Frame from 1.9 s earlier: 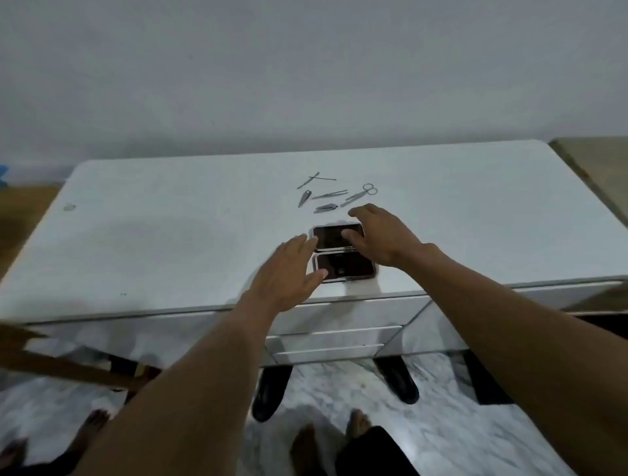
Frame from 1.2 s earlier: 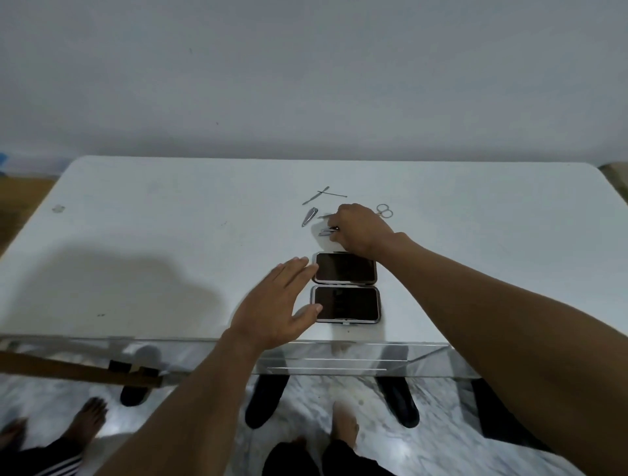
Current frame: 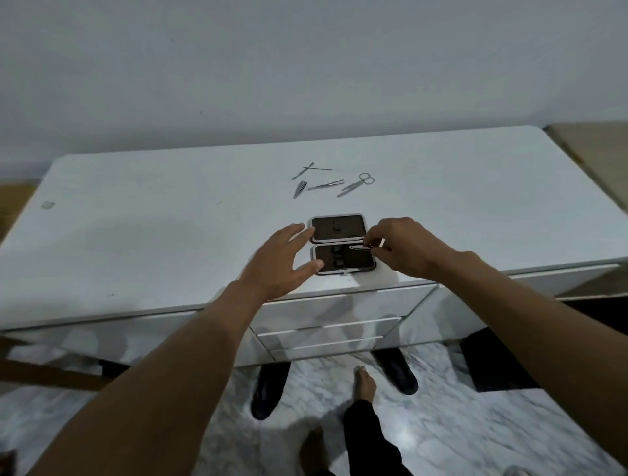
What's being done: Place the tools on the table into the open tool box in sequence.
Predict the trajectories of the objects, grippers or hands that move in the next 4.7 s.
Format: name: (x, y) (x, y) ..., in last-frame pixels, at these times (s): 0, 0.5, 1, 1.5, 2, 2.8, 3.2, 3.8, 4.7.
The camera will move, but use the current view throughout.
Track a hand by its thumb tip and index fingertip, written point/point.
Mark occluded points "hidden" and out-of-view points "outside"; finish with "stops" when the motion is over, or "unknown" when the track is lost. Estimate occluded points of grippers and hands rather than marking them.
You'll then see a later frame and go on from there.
large silver nail clipper: (360, 247) (358, 259) (344, 264) stops
small slanted nail clipper: (300, 188) (300, 188) (300, 188) (300, 188) (300, 188) (294, 189) (307, 189) (319, 211) (338, 248)
right hand: (373, 246)/(365, 243) (371, 253)/(363, 254) (359, 258)/(349, 259) (351, 257)/(342, 254) (343, 224)/(340, 223) (309, 180)/(303, 183) (320, 184)/(321, 190) (367, 234)/(366, 240) (349, 242)/(346, 241)

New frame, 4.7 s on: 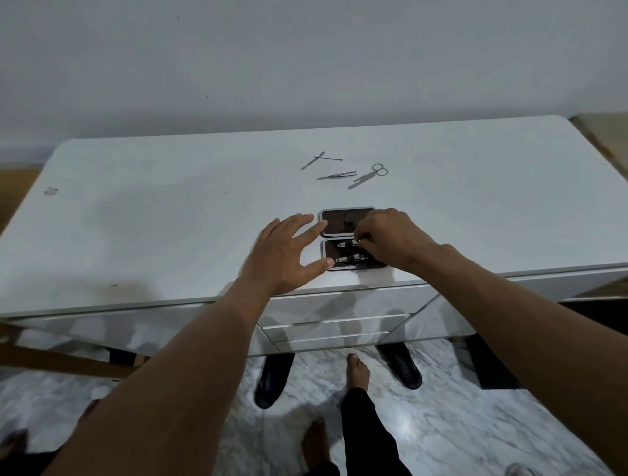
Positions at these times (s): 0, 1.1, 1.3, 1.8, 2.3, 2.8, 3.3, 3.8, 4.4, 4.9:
small manicure scissors: (372, 174) (372, 174) (370, 172) (371, 169) (377, 176) (381, 240) (376, 251) (358, 250) stops
right hand: (361, 237)/(358, 236) (381, 186)/(383, 195) (392, 164)/(390, 171) (388, 159)/(387, 158) (393, 176)/(403, 173) (391, 237)/(398, 235) (393, 244)/(400, 243) (377, 243)/(381, 241) (372, 239)/(377, 245) (370, 220)/(372, 227)

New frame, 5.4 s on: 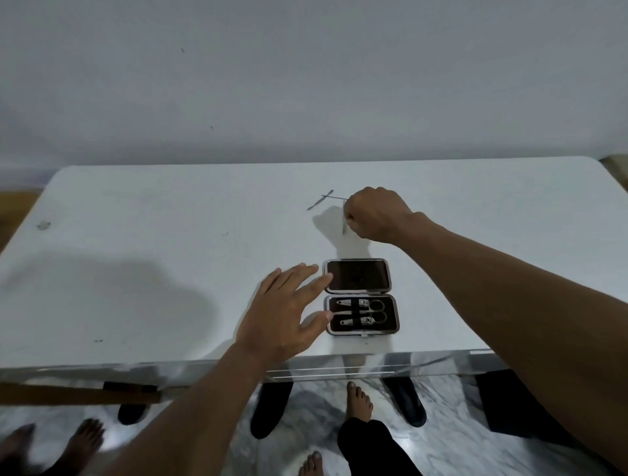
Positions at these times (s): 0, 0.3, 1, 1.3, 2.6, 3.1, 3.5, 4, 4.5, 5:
silver tweezers: (345, 222) (345, 218) (339, 219) (344, 221) (377, 276) (358, 276) stops
right hand: (357, 215)/(358, 217) (356, 204)/(344, 202) (361, 218)/(356, 213) (363, 216)/(364, 215) (404, 264)/(404, 270) (378, 267)/(379, 270) (376, 270)/(380, 276) (369, 269)/(370, 273) (367, 264)/(371, 269) (379, 231)/(375, 227)

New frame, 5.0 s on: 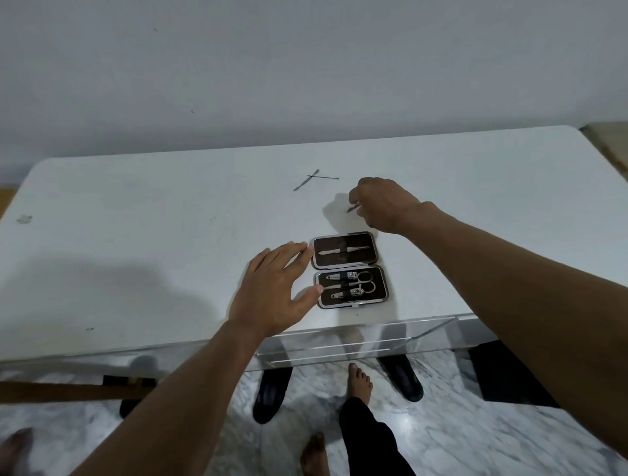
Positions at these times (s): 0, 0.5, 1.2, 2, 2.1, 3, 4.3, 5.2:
flat metal nail file: (354, 207) (349, 204) (348, 204) (364, 218) (361, 213) (351, 205) (358, 205) (368, 258)
right hand: (365, 206)/(361, 203) (356, 201)/(357, 198) (349, 208)/(362, 198) (365, 213)/(366, 202) (360, 213)/(364, 198) (369, 202)/(359, 205) (379, 209)/(369, 205) (401, 244)/(385, 252)

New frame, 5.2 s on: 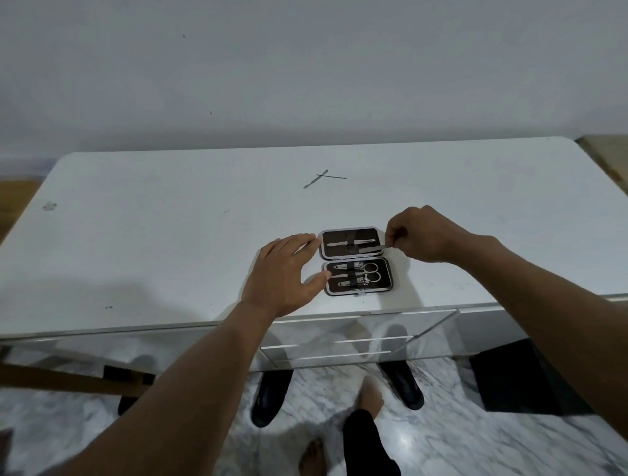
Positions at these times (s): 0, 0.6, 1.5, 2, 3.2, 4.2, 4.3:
flat metal nail file: (374, 248) (372, 249) (364, 248) (351, 250) stops
right hand: (405, 237)/(390, 244) (403, 242)/(392, 250) (394, 240)/(381, 248) (378, 244)/(370, 252) (382, 224)/(372, 230) (336, 173)/(334, 173) (338, 173)/(334, 174)

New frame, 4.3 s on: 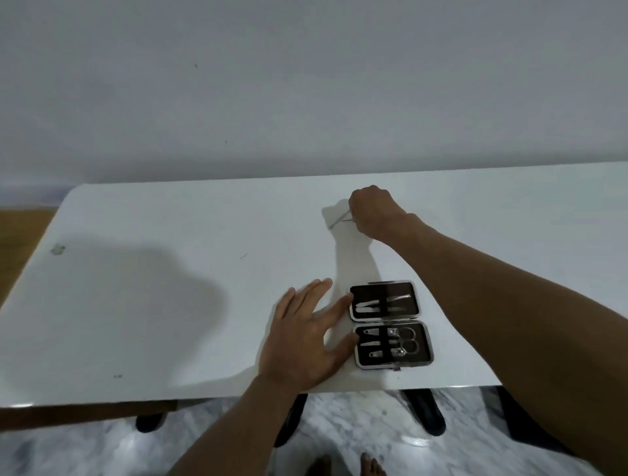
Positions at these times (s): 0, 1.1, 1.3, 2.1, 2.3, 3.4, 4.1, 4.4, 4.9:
thin metal ear pick: (350, 220) (392, 251) (401, 278) (401, 298) (400, 300) (389, 298) (382, 297) stops
right hand: (367, 213)/(362, 212) (405, 250)/(387, 243) (415, 270)/(401, 271) (423, 286)/(406, 287) (422, 290)/(401, 290) (410, 289)/(396, 291) (399, 285)/(382, 275) (400, 285)/(386, 277) (399, 286)/(386, 280)

